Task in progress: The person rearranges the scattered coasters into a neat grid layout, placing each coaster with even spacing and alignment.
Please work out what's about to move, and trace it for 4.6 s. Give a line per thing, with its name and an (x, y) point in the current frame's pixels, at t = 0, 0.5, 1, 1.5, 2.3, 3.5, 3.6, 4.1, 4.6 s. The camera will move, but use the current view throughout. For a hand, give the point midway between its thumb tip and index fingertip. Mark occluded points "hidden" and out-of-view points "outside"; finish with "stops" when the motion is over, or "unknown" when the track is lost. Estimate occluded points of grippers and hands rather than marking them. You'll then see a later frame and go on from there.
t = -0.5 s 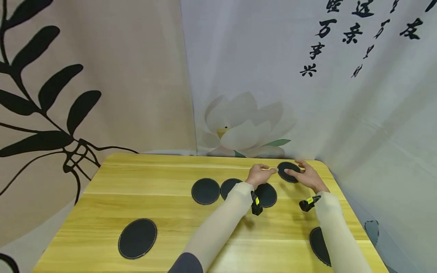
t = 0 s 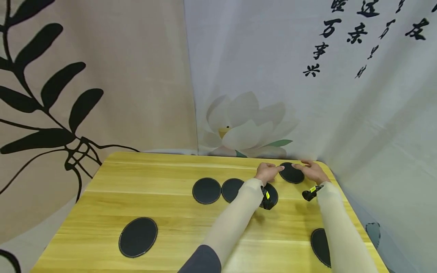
round black coaster: (292, 173) (291, 173) (291, 173) (289, 174) (286, 174) (277, 176) (276, 177) (268, 179) (261, 181)
left hand: (276, 166) (280, 170) (278, 169) (274, 170) (271, 171) (260, 174) (259, 174) (252, 176) (244, 177)
right hand: (293, 161) (296, 165) (294, 169) (293, 171) (291, 169) (284, 173) (283, 173) (277, 175) (269, 178)

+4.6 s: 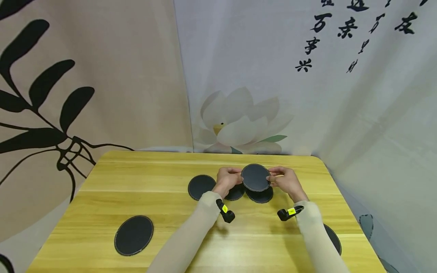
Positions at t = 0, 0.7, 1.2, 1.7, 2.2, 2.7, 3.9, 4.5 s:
round black coaster: (255, 177) (246, 183) (239, 187) (230, 192) (217, 197) (208, 204) (198, 216) (198, 217)
left hand: (239, 174) (229, 180) (222, 184) (212, 189) (200, 194) (190, 200) (180, 211) (180, 212)
right hand: (263, 173) (254, 180) (247, 184) (238, 189) (226, 194) (217, 201) (206, 213) (206, 213)

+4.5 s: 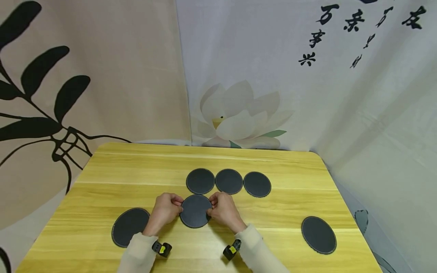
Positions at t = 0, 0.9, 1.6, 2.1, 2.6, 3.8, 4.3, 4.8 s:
left hand: (178, 206) (179, 205) (183, 195) (201, 188) (231, 189) (284, 214) (297, 224) (298, 227)
right hand: (204, 207) (203, 204) (221, 192) (247, 185) (275, 188) (322, 214) unknown

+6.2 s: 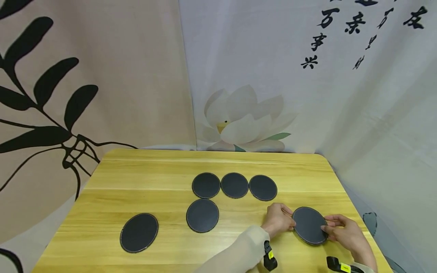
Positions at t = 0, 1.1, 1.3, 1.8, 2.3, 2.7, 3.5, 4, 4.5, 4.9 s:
round black coaster: (310, 225) (293, 217) (290, 216) (280, 212) (269, 210) (260, 210) (246, 211) (241, 213) (239, 215) (237, 215)
left hand: (291, 220) (273, 211) (270, 209) (260, 207) (250, 206) (241, 205) (227, 205) (222, 206) (215, 210) (214, 210)
right hand: (317, 222) (301, 214) (298, 212) (288, 209) (278, 209) (268, 209) (255, 211) (250, 212) (247, 212) (245, 212)

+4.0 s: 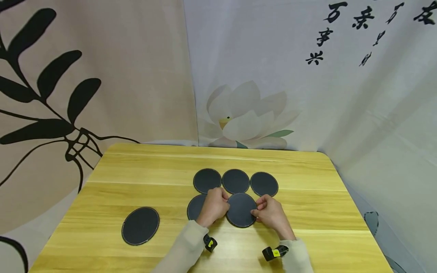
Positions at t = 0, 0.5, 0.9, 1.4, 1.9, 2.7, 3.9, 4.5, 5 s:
left hand: (223, 202) (216, 206) (214, 206) (214, 206) (217, 193) (185, 182) (129, 198) (126, 209) (127, 217)
right hand: (251, 209) (248, 209) (246, 208) (245, 207) (241, 204) (227, 202) (164, 214) (153, 218) (150, 220)

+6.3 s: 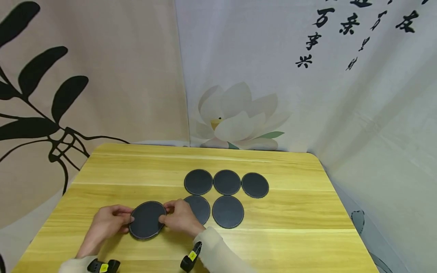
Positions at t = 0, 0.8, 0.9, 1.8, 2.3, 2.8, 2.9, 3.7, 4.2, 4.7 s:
round black coaster: (148, 220) (172, 212) (174, 212) (189, 212) (195, 211) (206, 208) (209, 208) (230, 206) (244, 205) (256, 208)
left hand: (129, 214) (153, 209) (156, 209) (171, 208) (177, 205) (189, 202) (191, 202) (213, 198) (227, 198) (239, 201)
right hand: (158, 213) (179, 204) (182, 204) (196, 204) (202, 203) (215, 203) (217, 203) (238, 201) (252, 201) (263, 204)

